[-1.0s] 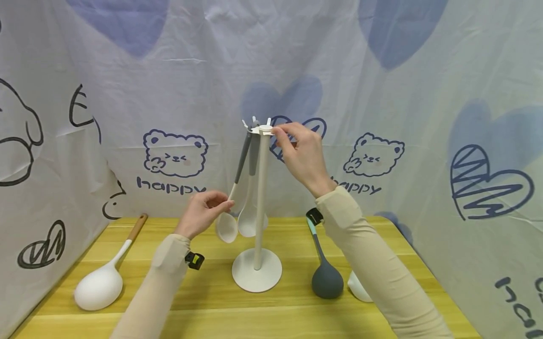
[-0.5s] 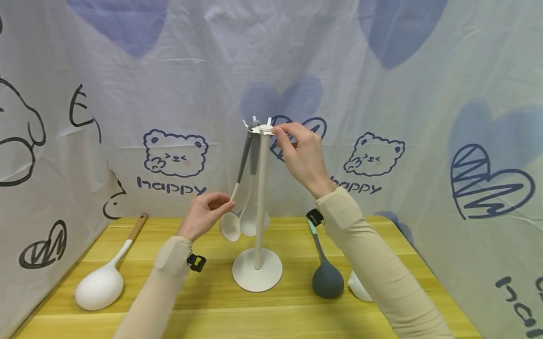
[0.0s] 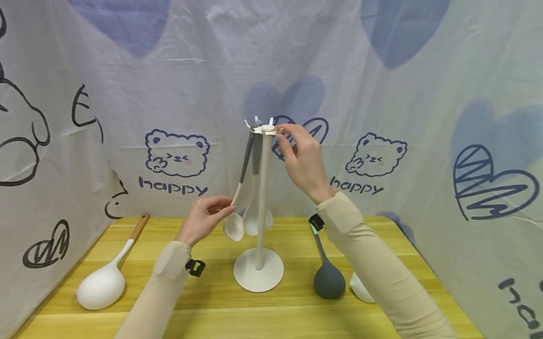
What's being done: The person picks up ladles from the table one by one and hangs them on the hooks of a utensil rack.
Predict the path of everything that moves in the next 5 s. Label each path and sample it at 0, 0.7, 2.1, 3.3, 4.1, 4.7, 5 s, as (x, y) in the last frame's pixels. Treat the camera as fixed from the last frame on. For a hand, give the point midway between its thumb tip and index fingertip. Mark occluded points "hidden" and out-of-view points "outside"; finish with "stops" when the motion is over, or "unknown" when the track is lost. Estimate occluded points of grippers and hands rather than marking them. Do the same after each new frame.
left hand: (236, 204) (220, 215) (207, 226) (180, 231) (148, 235) (129, 249) (127, 258)
right hand: (274, 133) (279, 144) (285, 172) (301, 207) (304, 218) (303, 228) (299, 233)

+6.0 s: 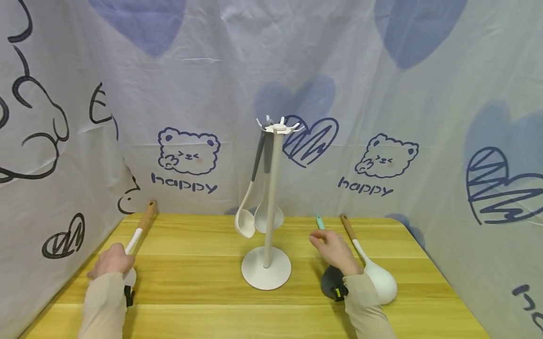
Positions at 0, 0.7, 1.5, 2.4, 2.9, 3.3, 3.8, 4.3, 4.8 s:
white ladle with wooden handle: (132, 243) (116, 220) (137, 199) (183, 190) (207, 189) (215, 188) (224, 184) (232, 183) (240, 186)
left hand: (134, 255) (124, 238) (146, 217) (188, 209) (211, 208) (218, 205) (223, 201) (229, 200) (234, 202)
right hand: (306, 232) (303, 234) (296, 227) (288, 204) (293, 169) (297, 146) (290, 134) (285, 132) (285, 131)

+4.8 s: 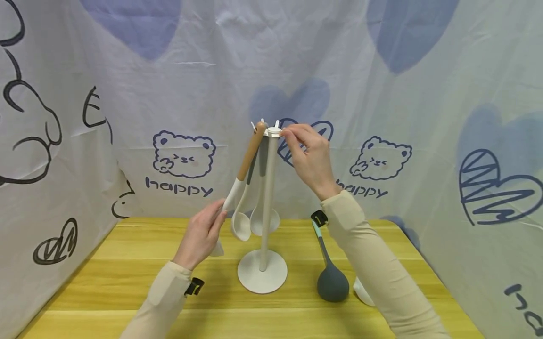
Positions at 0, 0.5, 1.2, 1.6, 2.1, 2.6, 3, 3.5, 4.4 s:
white ladle with wooden handle: (235, 189) (240, 191) (247, 193) stops
left hand: (229, 205) (236, 208) (244, 211) (246, 212) (243, 212) (237, 213) (228, 218) (223, 218) (222, 218)
right hand: (280, 134) (280, 134) (281, 135) (281, 137) (285, 138) (289, 152) (291, 172) (303, 193) (303, 205)

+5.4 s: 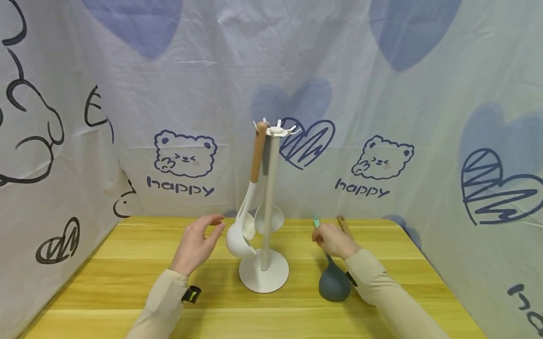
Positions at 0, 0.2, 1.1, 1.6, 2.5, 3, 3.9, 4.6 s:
dark gray ladle with mint handle: (328, 256) (328, 256) (328, 257) (326, 257) (322, 246) (319, 237) (313, 215) (310, 197)
right hand: (312, 238) (314, 242) (319, 250) (319, 250) (317, 247) (312, 235) (308, 218) (307, 206)

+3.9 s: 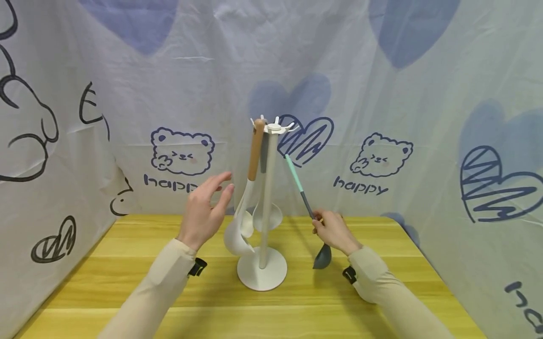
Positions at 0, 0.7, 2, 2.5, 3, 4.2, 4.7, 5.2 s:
dark gray ladle with mint handle: (311, 214) (308, 195) (308, 191) (308, 186) (306, 184) (300, 186) (295, 188) (293, 186)
left hand: (233, 180) (246, 137) (271, 119) (271, 127) stops
right hand: (307, 216) (305, 204) (303, 199) (304, 196) (301, 194) (297, 195) (292, 197) (290, 196)

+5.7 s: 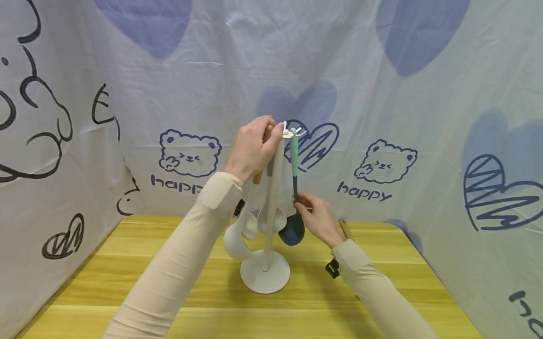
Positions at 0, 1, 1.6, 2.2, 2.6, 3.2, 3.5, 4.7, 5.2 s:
off-white ladle with wooden handle: (360, 261) (360, 261) (360, 261) (360, 261) (360, 261) (361, 260) (360, 260) (351, 251) (347, 234)
left hand: (278, 133) (278, 123) (277, 121) (272, 120) (268, 121) stops
right hand: (291, 198) (297, 201) (311, 214) (330, 243) (342, 250) (351, 255) (352, 257) (344, 245) (340, 230)

